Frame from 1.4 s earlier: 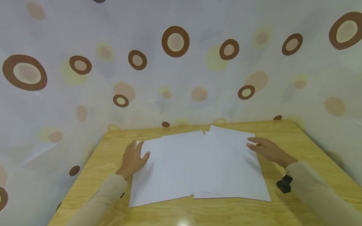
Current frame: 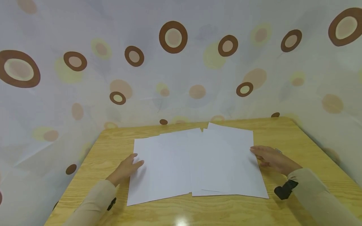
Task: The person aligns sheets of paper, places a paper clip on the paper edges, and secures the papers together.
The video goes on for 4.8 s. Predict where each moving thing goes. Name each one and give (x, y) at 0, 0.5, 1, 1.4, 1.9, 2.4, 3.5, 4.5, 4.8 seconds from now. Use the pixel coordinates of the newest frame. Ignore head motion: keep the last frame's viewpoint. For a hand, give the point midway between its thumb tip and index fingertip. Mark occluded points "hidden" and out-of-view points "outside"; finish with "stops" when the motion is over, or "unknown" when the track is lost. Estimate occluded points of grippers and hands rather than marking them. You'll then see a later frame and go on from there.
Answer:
left hand: (146, 156) (148, 156) (152, 156) (153, 155) (153, 153) (152, 157) (159, 158) stops

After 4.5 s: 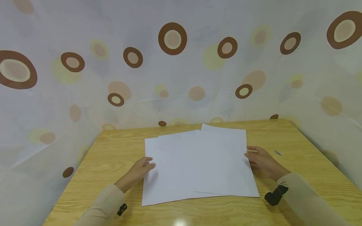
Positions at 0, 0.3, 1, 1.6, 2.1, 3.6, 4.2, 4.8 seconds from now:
right hand: (248, 149) (250, 153) (248, 157) (247, 157) (244, 158) (242, 149) (238, 149) (237, 152)

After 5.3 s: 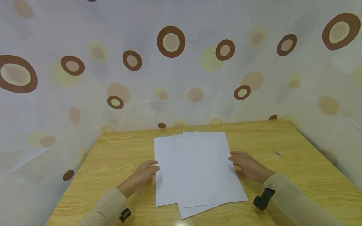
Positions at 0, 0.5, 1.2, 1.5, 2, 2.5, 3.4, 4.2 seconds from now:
left hand: (164, 162) (166, 160) (170, 158) (173, 159) (174, 161) (175, 164) stops
right hand: (232, 154) (228, 155) (224, 156) stops

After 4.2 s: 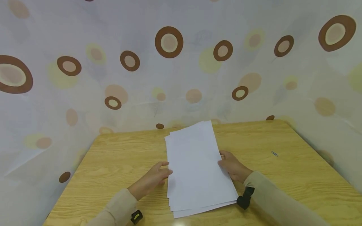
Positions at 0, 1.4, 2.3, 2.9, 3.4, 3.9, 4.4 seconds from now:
stack of white paper sheets: (196, 168) (194, 157) (195, 142) (193, 119) (195, 112) (194, 127) (192, 128)
left hand: (175, 164) (173, 151) (174, 142) (172, 130) (175, 124) (173, 133) (172, 136)
right hand: (221, 156) (221, 146) (221, 138) (220, 128) (221, 122) (218, 135) (217, 136)

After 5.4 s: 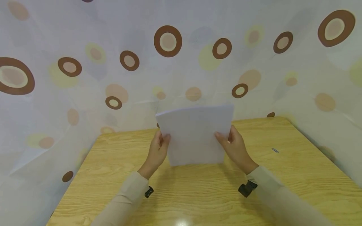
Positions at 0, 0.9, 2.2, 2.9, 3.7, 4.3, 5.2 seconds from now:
left hand: (174, 130) (176, 121) (182, 139) (182, 143) (177, 124) (168, 114) (173, 122)
right hand: (220, 128) (219, 118) (217, 135) (216, 140) (215, 139) (217, 132) (217, 131)

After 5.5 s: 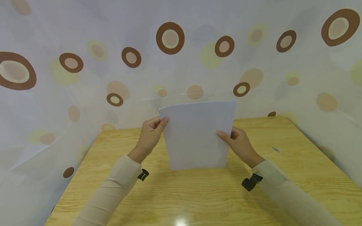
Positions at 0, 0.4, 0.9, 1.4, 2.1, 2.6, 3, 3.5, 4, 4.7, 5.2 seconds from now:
small blue paper clip: (276, 149) (276, 149) hidden hidden hidden hidden hidden hidden (246, 167) (249, 163) hidden
right hand: (220, 130) (237, 132) (261, 136) (267, 147) (265, 151) (254, 158) (244, 168) (240, 173) (244, 163) stops

